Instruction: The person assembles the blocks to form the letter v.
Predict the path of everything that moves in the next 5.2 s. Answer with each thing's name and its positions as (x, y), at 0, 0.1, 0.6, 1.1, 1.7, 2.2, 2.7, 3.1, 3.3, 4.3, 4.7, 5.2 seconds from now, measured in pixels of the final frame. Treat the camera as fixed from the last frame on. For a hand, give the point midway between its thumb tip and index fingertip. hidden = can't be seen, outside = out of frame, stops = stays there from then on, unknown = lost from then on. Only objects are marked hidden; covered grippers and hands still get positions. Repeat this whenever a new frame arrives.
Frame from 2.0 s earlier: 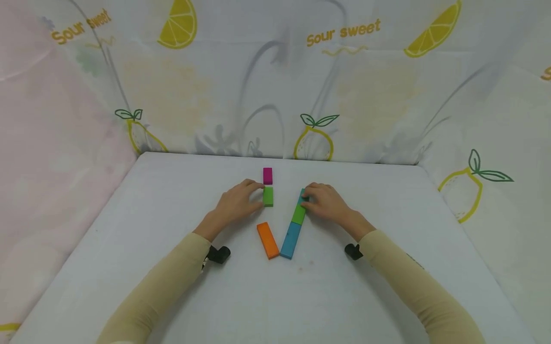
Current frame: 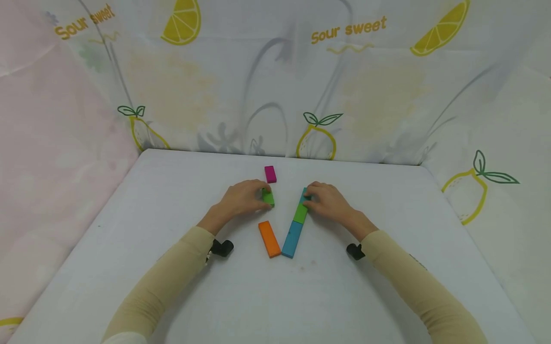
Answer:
green block: (268, 198) (267, 199) (261, 202) (259, 207) (260, 210) stops
left hand: (265, 200) (263, 201) (258, 205) (256, 211) (256, 214) (256, 215) (257, 214) (257, 216) (257, 216) (258, 218) (258, 218) (258, 211)

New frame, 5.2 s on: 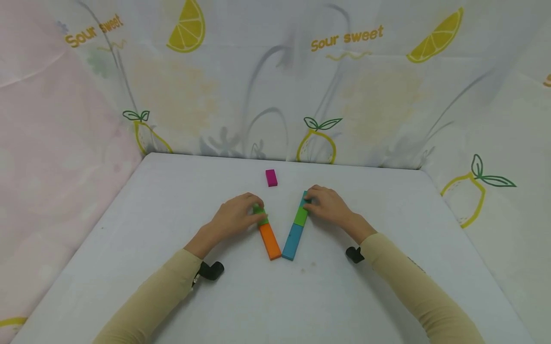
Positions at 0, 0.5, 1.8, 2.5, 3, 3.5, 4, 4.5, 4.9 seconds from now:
magenta block: (271, 178) (271, 178) (271, 177) (271, 177) (271, 177) (271, 180) (269, 181) (264, 184) (263, 187)
left hand: (259, 214) (259, 201) (265, 182) (267, 179) (268, 180) (268, 182) (265, 184) (262, 187) (258, 190)

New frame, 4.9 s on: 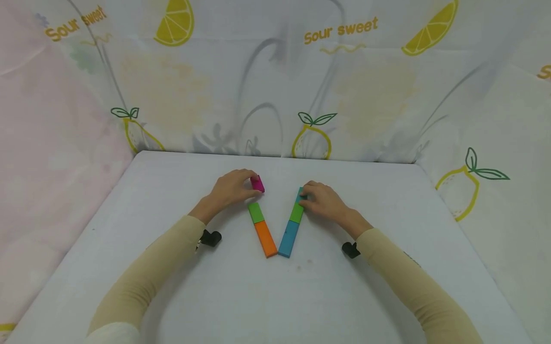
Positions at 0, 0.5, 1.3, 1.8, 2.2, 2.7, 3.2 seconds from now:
magenta block: (257, 184) (253, 188) (250, 193) stops
left hand: (253, 187) (249, 191) (245, 197) stops

